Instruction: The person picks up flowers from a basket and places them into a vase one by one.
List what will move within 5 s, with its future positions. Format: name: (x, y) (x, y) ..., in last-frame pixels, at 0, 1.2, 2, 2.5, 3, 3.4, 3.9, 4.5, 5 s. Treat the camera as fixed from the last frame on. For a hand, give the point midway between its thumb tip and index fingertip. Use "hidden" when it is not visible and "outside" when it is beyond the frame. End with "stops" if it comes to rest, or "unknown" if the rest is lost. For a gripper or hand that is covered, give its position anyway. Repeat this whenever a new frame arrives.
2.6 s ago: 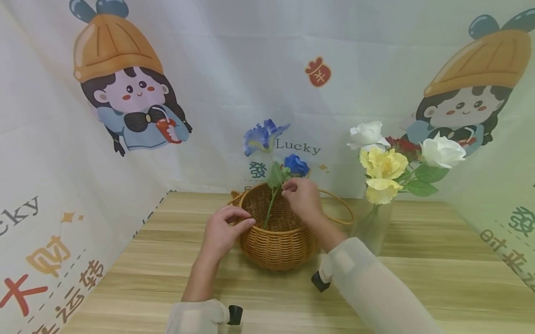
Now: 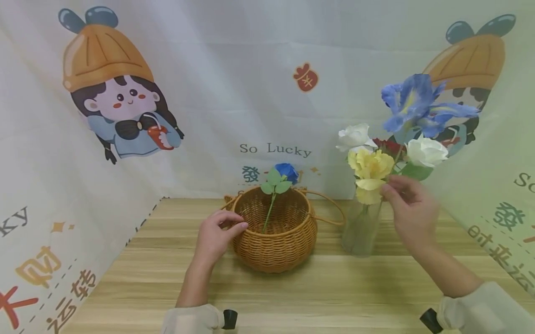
light blue iris flower: (420, 106) (496, 105) (506, 112) (473, 116) (470, 124) (452, 132) (455, 138) (439, 145) (432, 150)
right hand: (370, 181) (394, 161) (398, 162) (384, 170) (386, 169) (383, 173) (385, 174) (377, 181) (374, 186)

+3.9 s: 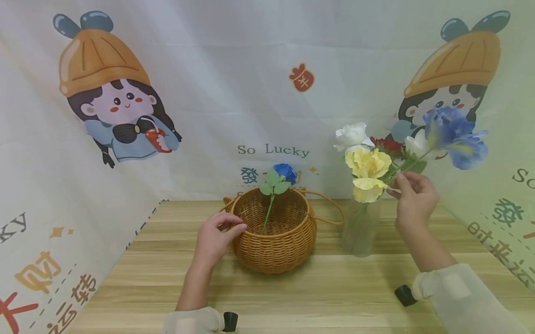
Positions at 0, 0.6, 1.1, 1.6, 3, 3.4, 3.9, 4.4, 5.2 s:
light blue iris flower: (452, 135) (436, 143) (429, 148) (428, 152) stops
right hand: (383, 173) (375, 179) (372, 185) (370, 187) (320, 211) (301, 198) (276, 187) (262, 188) (265, 197)

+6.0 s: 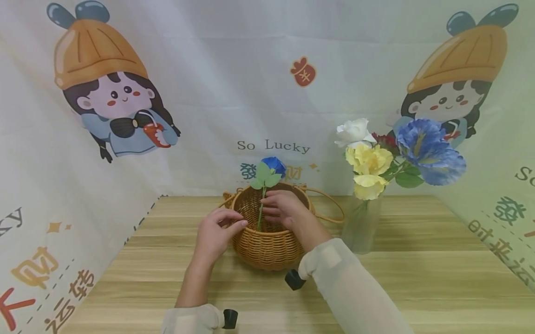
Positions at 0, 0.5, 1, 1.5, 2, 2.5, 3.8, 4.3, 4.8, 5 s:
dark blue rose with green leaves: (273, 166) (269, 159) (270, 157) (278, 150) (273, 139) (291, 130) (388, 114) (397, 133) (456, 114) (481, 103)
right hand: (258, 195) (255, 196) (252, 198) (253, 193) (254, 189) (268, 185) (330, 184) (353, 198) (382, 175) (389, 161)

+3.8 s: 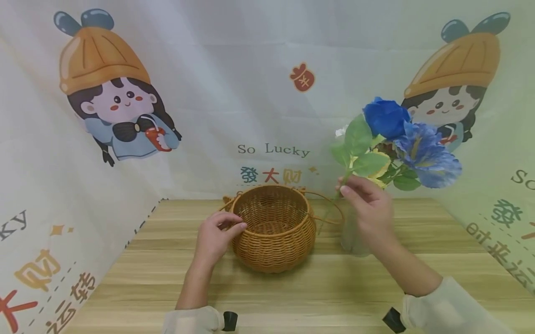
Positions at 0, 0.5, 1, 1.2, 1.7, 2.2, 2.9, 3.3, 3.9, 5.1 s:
dark blue rose with green leaves: (385, 118) (394, 137) (451, 118) (475, 108) (500, 88) (503, 106) (471, 152) (458, 159) (450, 165) (428, 184)
right hand: (329, 186) (352, 201) (380, 178) (387, 164) (397, 143) (397, 150) (380, 173) (375, 178) (372, 183) (368, 198)

